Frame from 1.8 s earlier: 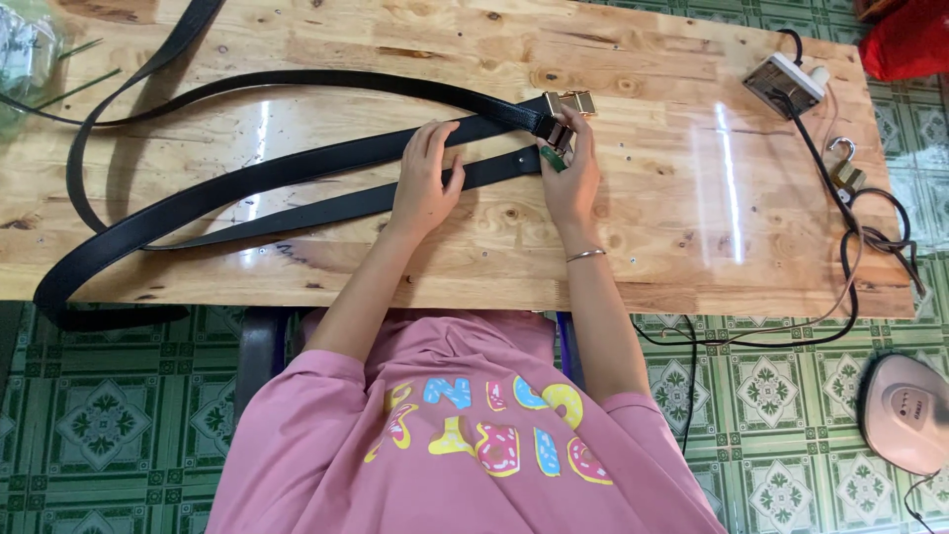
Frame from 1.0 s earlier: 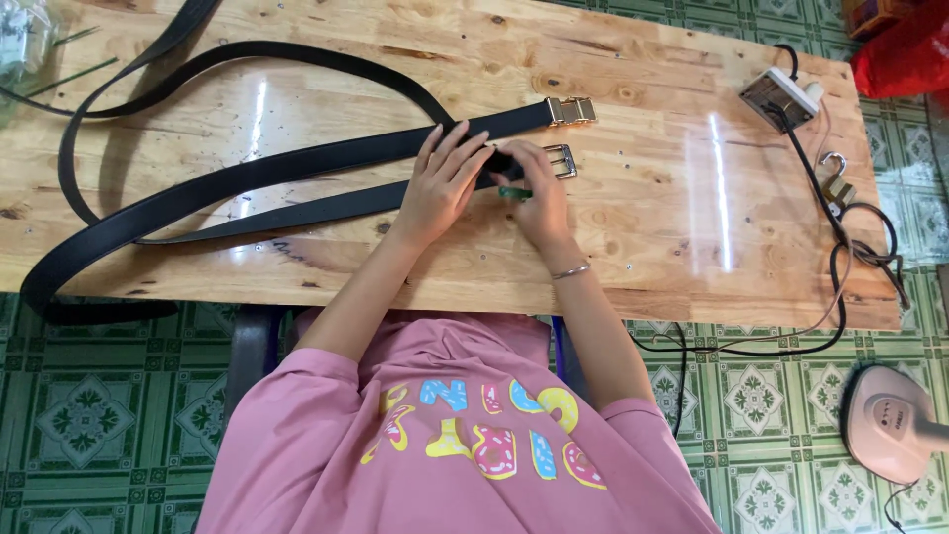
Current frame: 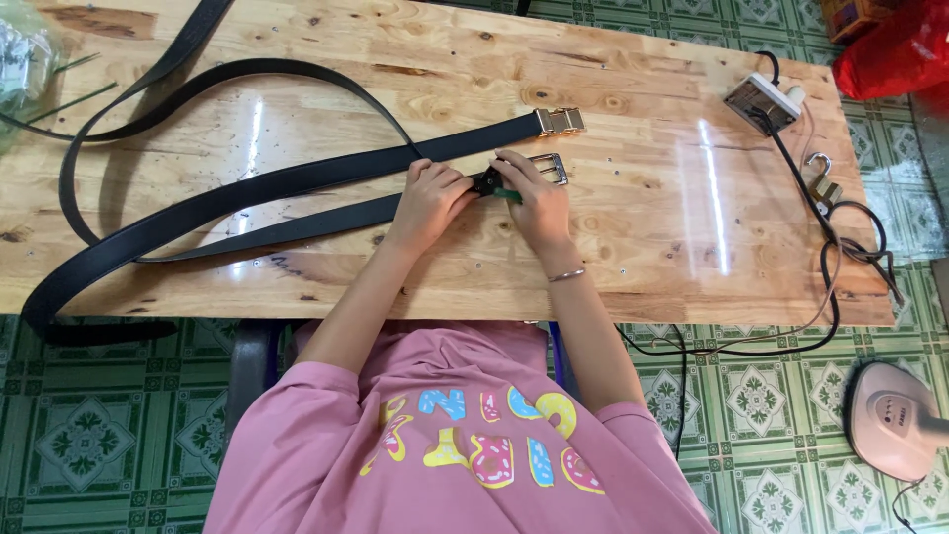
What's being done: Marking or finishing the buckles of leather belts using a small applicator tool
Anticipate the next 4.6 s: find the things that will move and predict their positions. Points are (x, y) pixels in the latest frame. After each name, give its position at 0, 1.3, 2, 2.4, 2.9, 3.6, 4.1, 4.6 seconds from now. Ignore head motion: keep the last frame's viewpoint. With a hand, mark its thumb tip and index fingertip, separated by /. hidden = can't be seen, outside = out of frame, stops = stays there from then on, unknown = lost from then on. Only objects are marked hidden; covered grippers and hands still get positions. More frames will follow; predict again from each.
green-handled applicator tool: (504, 193) (509, 193) (502, 197) (492, 196) (492, 194) (513, 174) (518, 182) (465, 241)
left hand: (478, 192)/(472, 186) (452, 167)/(444, 184) (438, 157)/(430, 190) (429, 155)/(424, 191) (428, 153)/(424, 188) (484, 189)/(478, 156) (474, 179)/(472, 160) (477, 183)/(475, 156)
right hand: (503, 173)/(489, 166) (512, 185)/(505, 182) (499, 200)/(484, 192) (500, 194)/(484, 192) (497, 189)/(489, 189) (522, 168)/(518, 172) (511, 172)/(498, 174) (448, 226)/(452, 220)

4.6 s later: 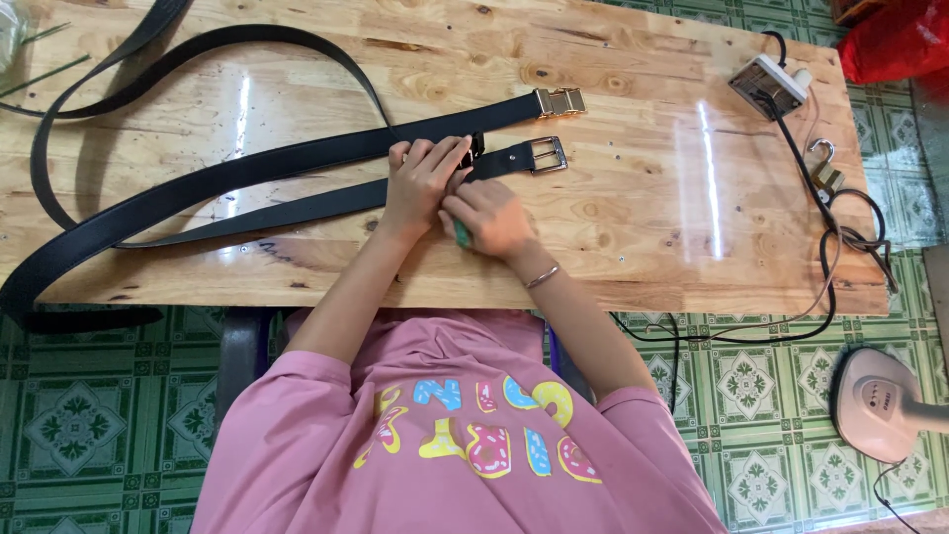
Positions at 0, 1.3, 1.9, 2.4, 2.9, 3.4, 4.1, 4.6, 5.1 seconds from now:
green-handled applicator tool: (460, 227) (496, 178) (502, 177) (500, 182) (501, 181) (512, 175) (503, 184) (498, 192) (495, 193)
left hand: (473, 166)/(470, 137) (468, 163)/(467, 141) (451, 153)/(461, 138) (452, 152)/(465, 144) (452, 153)/(467, 139) (459, 158)/(476, 141) (473, 151)/(479, 151) (474, 162)/(473, 158) (474, 162)/(473, 157)
right hand: (442, 210)/(446, 205) (478, 170)/(480, 164) (484, 174)/(490, 166) (483, 175)/(486, 171) (483, 175)/(487, 167) (483, 167)/(503, 162) (473, 177)/(491, 169) (470, 181)/(486, 181) (466, 179)/(482, 181)

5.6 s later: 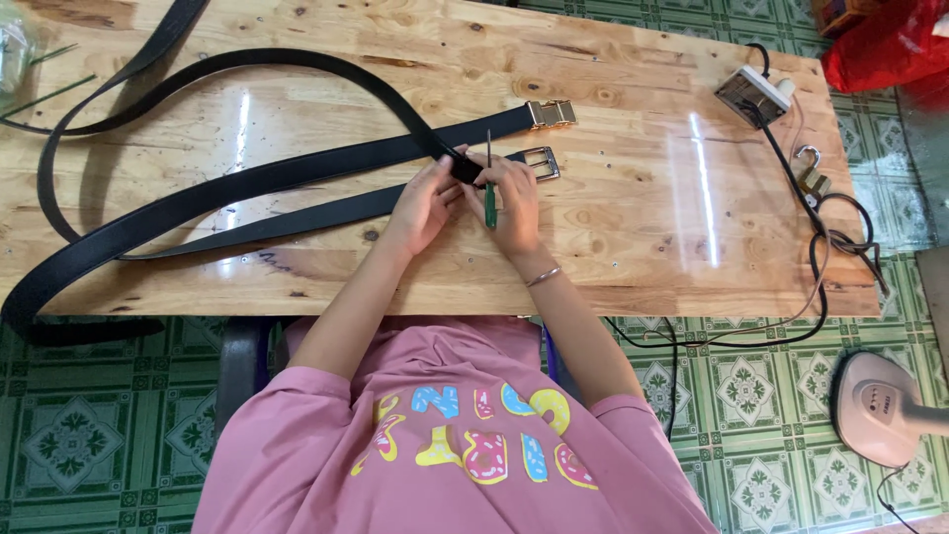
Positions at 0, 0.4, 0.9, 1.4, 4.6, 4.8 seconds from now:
black leather belt with black buckle: (245, 56) (240, 70) (215, 72) (296, 129) (232, 258) (278, 225)
green-handled applicator tool: (489, 194) (499, 201) (505, 184) (679, 194) (473, 167) (473, 167)
left hand: (452, 159)/(466, 150) (469, 190)/(475, 171) (372, 136)/(381, 119) (136, 90)/(125, 80) (194, 36)/outside (314, 57)/(285, 24)
right hand: (463, 181)/(477, 181) (473, 183)/(486, 186) (489, 169)/(495, 168) (663, 160)/(678, 160) (457, 171)/(460, 160) (458, 170)/(459, 160)

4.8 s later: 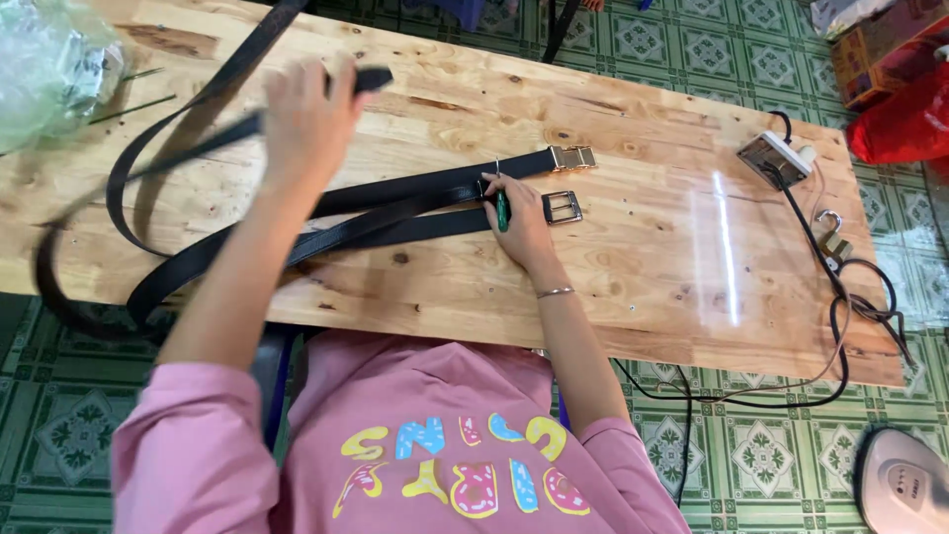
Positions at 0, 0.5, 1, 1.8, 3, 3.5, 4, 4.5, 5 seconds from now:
black leather belt with black buckle: (319, 242) (344, 238) (301, 258) (310, 253) (315, 252) (310, 253) (306, 254) (305, 254) (259, 194)
black leather belt with gold buckle: (323, 203) (323, 203) (323, 203) (323, 203) (323, 203) (323, 203) (323, 203) (323, 203) (309, 218)
green-handled applicator tool: (501, 205) (502, 210) (548, 210) (535, 214) (591, 192) (577, 189) stops
left hand: (371, 99)/(350, 70) (367, 147)/(378, 107) (475, 213)/(467, 184) (464, 219)/(490, 191) (460, 206)/(471, 189) (465, 210)/(476, 191) (468, 207)/(469, 190) (467, 211)/(470, 192) (443, 186)/(453, 172)
right hand: (486, 207)/(489, 198) (491, 210)/(491, 202) (543, 192)/(542, 179) (528, 204)/(527, 198) (580, 182)/(586, 179) (571, 186)/(574, 177) (567, 184)/(568, 176) (569, 181)/(570, 174) (573, 174)/(574, 169)

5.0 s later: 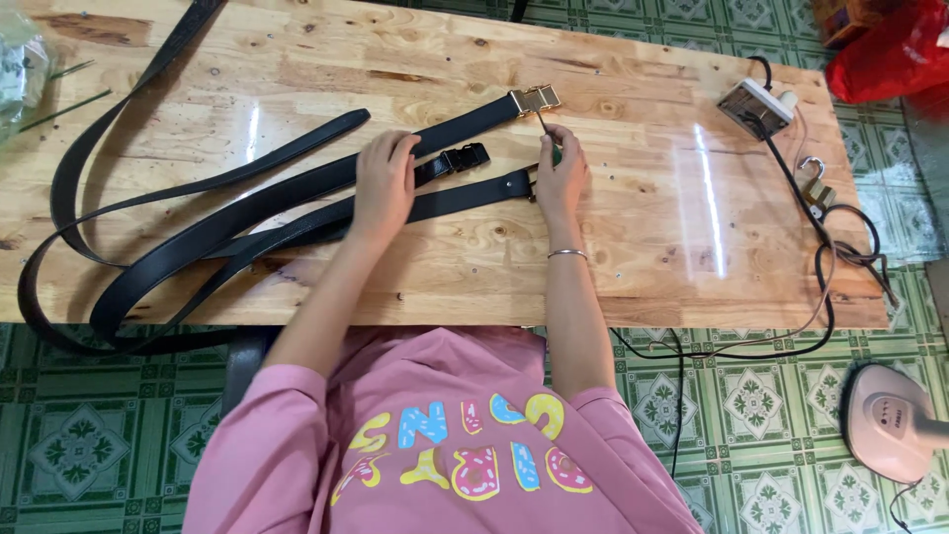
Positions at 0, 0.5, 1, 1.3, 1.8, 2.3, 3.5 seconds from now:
black leather belt with gold buckle: (255, 208) (260, 222) (235, 254) (258, 256) (296, 238) stops
green-handled applicator tool: (552, 144) (557, 140) (566, 139) (560, 133) (559, 139) (518, 176) (510, 170)
left hand: (410, 159)/(419, 142) (414, 141)/(417, 122) (378, 181)/(407, 154) (430, 181)/(438, 134) (489, 148)/(481, 121) (483, 135)/(474, 101) (474, 135)/(467, 103)
right hand: (547, 135)/(548, 129) (555, 131)/(556, 123) (566, 131)/(568, 121) (566, 128)/(561, 121) (547, 135)/(550, 128) (514, 162)/(519, 158) (496, 161)/(500, 152)

